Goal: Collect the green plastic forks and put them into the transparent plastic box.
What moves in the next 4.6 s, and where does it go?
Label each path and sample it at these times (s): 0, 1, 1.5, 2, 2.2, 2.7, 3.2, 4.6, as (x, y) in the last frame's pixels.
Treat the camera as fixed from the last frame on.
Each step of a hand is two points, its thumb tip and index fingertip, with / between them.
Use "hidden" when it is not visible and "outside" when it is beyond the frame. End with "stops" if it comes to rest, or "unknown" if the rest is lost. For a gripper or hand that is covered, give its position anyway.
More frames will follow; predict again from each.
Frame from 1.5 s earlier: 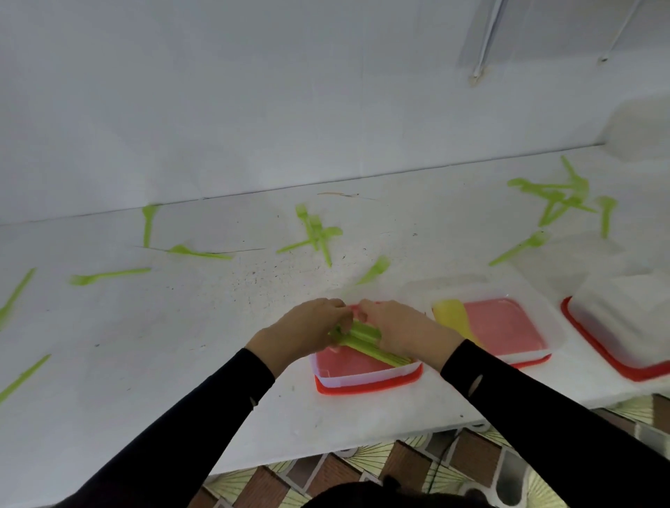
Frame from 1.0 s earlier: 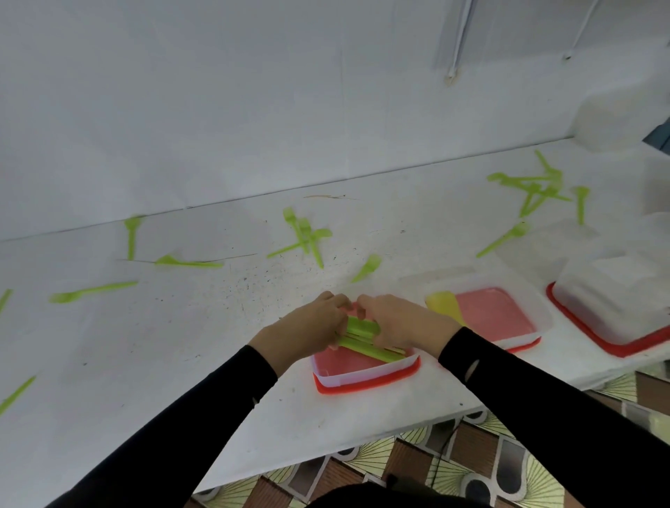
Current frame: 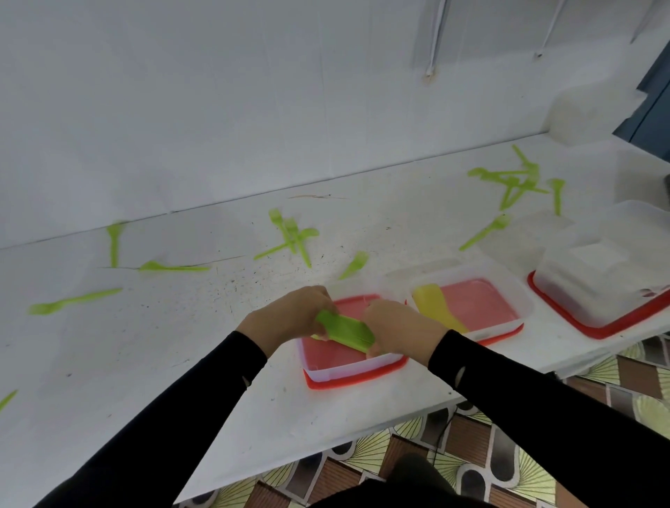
bunch of green plastic forks: (512, 180) (512, 180) (512, 180) (522, 176) (523, 175) (534, 165) (523, 174) (504, 174)
green plastic fork: (485, 233) (518, 208) hidden hidden hidden hidden hidden hidden
green plastic fork: (557, 195) (557, 195) (557, 195) (589, 195) (555, 173) (552, 168) (562, 150) (575, 168)
left hand: (325, 335)/(339, 311) (515, 215)/(502, 206) (504, 169)/(503, 168) (525, 175)/(512, 177) (525, 171)/(516, 177) (533, 139)/(526, 155) (524, 149)/(515, 157) (504, 140)/(497, 151)
right hand: (366, 351)/(372, 330) (562, 188)/(551, 192) (558, 171)/(552, 171) (553, 168)/(558, 171) (541, 175)/(544, 179) (537, 171)/(538, 174) (553, 155)/(541, 149) (540, 152)/(557, 152)

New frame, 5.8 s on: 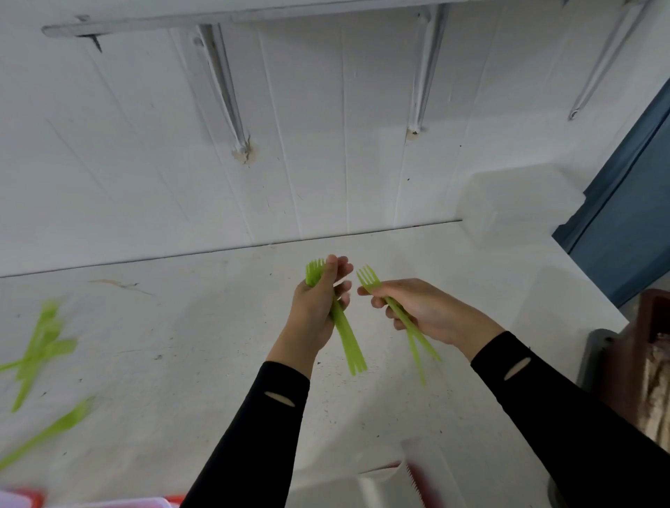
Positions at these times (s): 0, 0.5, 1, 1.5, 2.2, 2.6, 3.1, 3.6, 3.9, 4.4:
bunch of green plastic forks: (337, 316) (351, 317) (350, 315) (358, 333) (327, 329) (22, 360) outside (0, 321) (5, 320) (12, 319)
green plastic fork: (408, 335) (407, 352) (408, 344) (377, 324) hidden hidden hidden hidden hidden hidden
green plastic fork: (47, 433) (47, 433) (47, 433) (47, 433) (47, 433) (47, 433) (48, 435) outside (59, 338) (101, 344)
small bunch of green plastic forks: (40, 351) (40, 351) (40, 351) (40, 351) (40, 351) (40, 351) (40, 351) (40, 351) (40, 351) (22, 367)
left hand: (335, 257)/(347, 263) (363, 266)/(366, 280) (346, 260)/(357, 279) (358, 275)/(374, 293) (325, 258)/(336, 268) outside outside (24, 321)/(9, 312) (57, 325)/(41, 299) (29, 324)/(25, 324)
right hand: (368, 290)/(358, 297) (364, 300)/(366, 308) (373, 293)/(369, 289) (375, 267)/(367, 267) (362, 274)/(343, 285) (161, 357)/(148, 366) (61, 409)/(91, 393) (19, 370)/(21, 366) (42, 346)/(51, 345) (53, 350)/(62, 348)

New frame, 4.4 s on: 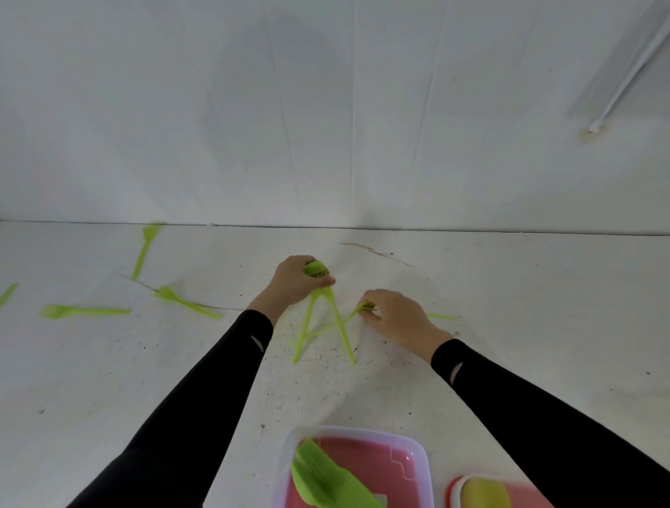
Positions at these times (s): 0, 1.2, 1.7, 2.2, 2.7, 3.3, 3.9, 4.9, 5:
bunch of green plastic forks: (316, 272) (334, 410) (217, 433) outside outside outside outside outside outside
small bunch of green plastic forks: (325, 319) (379, 393) (250, 385) hidden hidden hidden hidden hidden hidden
green plastic fork: outside outside outside outside outside outside (82, 278) hidden hidden
green plastic fork: (7, 294) (7, 294) (7, 294) (7, 294) (7, 294) (7, 294) outside (56, 279) (71, 285)
green plastic fork: (85, 311) (85, 311) (85, 311) (85, 311) (85, 311) (85, 311) (91, 267) hidden hidden
green plastic fork: (144, 250) (144, 250) (144, 250) (144, 250) (144, 250) (144, 250) (144, 250) (173, 284) hidden
green plastic fork: (187, 303) (187, 303) (187, 303) (187, 303) (187, 303) (187, 303) (187, 303) (220, 307) (223, 310)
left hand: (336, 281)/(322, 279) (329, 337)/(343, 342) (161, 367)/(211, 375) outside outside outside outside outside outside
right hand: (361, 309)/(360, 308) (331, 354)/(338, 354) (201, 386)/(215, 381) outside outside (1, 406)/outside (89, 279)/(106, 268) (175, 316)/(187, 303) (183, 317)/(192, 306)

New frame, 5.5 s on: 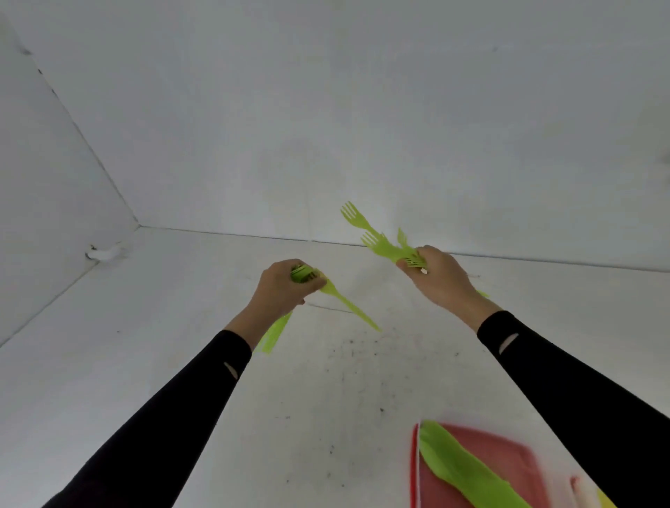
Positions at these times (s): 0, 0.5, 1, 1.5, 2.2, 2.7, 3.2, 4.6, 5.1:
bunch of green plastic forks: (286, 309) (493, 342) (520, 373) (517, 372) (531, 369) (504, 350) (522, 366) (508, 380) (520, 376)
left hand: (322, 282)/(311, 284) (483, 287)/(486, 300) (516, 316)/(508, 334) (505, 326)/(510, 335) (529, 315)/(521, 323) (494, 301)/(487, 316) (517, 321)/(513, 316) (501, 331)/(492, 338) (526, 336)/(518, 334)
right hand: (400, 259)/(411, 266) (530, 331)/(545, 344) (548, 367)/(556, 368) (569, 358)/(561, 326) (560, 361)/(544, 337) (560, 364)/(570, 352) (578, 365)/(564, 332) (529, 357)/(520, 346) (524, 369)/(521, 348)

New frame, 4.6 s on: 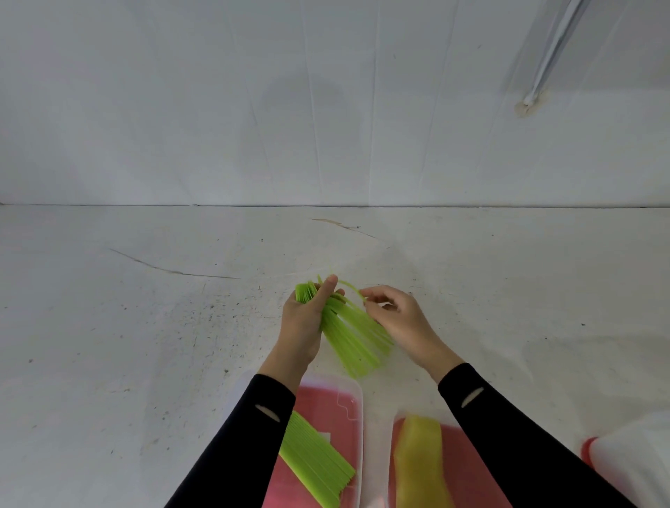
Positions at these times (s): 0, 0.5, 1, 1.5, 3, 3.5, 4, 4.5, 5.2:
bunch of green plastic forks: (343, 328) (344, 323) (346, 322) (347, 325) (337, 314) (339, 305) (341, 301) (323, 297) (295, 330)
left hand: (335, 280)/(334, 288) (347, 282)/(350, 281) (352, 289)/(351, 282) (344, 280)/(352, 282) (322, 267)/(332, 270) (327, 271)/(330, 268) (342, 270)/(334, 273) (316, 263)/(316, 253) (266, 278)/(274, 266)
right hand: (366, 303)/(358, 293) (346, 316)/(349, 295) (358, 312)/(357, 289) (348, 320)/(350, 294) (341, 328)/(344, 297) (348, 327)/(354, 290) (351, 328)/(357, 286) (328, 334)/(339, 292) (316, 331)/(302, 312)

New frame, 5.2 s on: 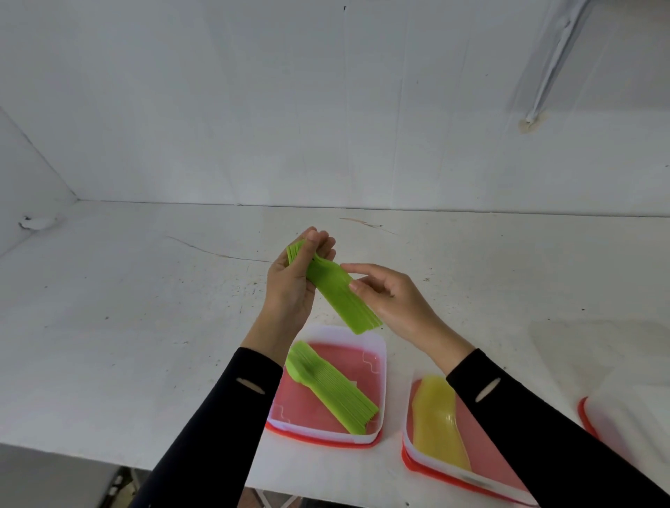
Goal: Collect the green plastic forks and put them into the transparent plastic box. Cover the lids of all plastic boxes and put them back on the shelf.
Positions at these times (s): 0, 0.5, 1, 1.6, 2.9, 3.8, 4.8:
bunch of green plastic forks: (333, 287) (332, 290) (322, 286) (342, 354) (318, 368) hidden hidden
transparent plastic box: (330, 384) (330, 384) (330, 384) (330, 384) (327, 363) (309, 383) (310, 367)
red plastic lid: (328, 394) (328, 394) (328, 394) (328, 394) (316, 283) (322, 341) (319, 343)
left hand: (316, 237)/(320, 233) (335, 241)/(330, 246) (332, 275)/(333, 296) (363, 357)/(347, 331) (278, 252)/(283, 248) (258, 365)/(262, 362) (258, 343)/(268, 319)
right hand: (352, 282)/(341, 267) (322, 308)/(341, 275) (316, 311)/(337, 276) (394, 304)/(381, 298) (373, 331)/(361, 331) (371, 305)/(370, 308) (371, 351)/(375, 334)

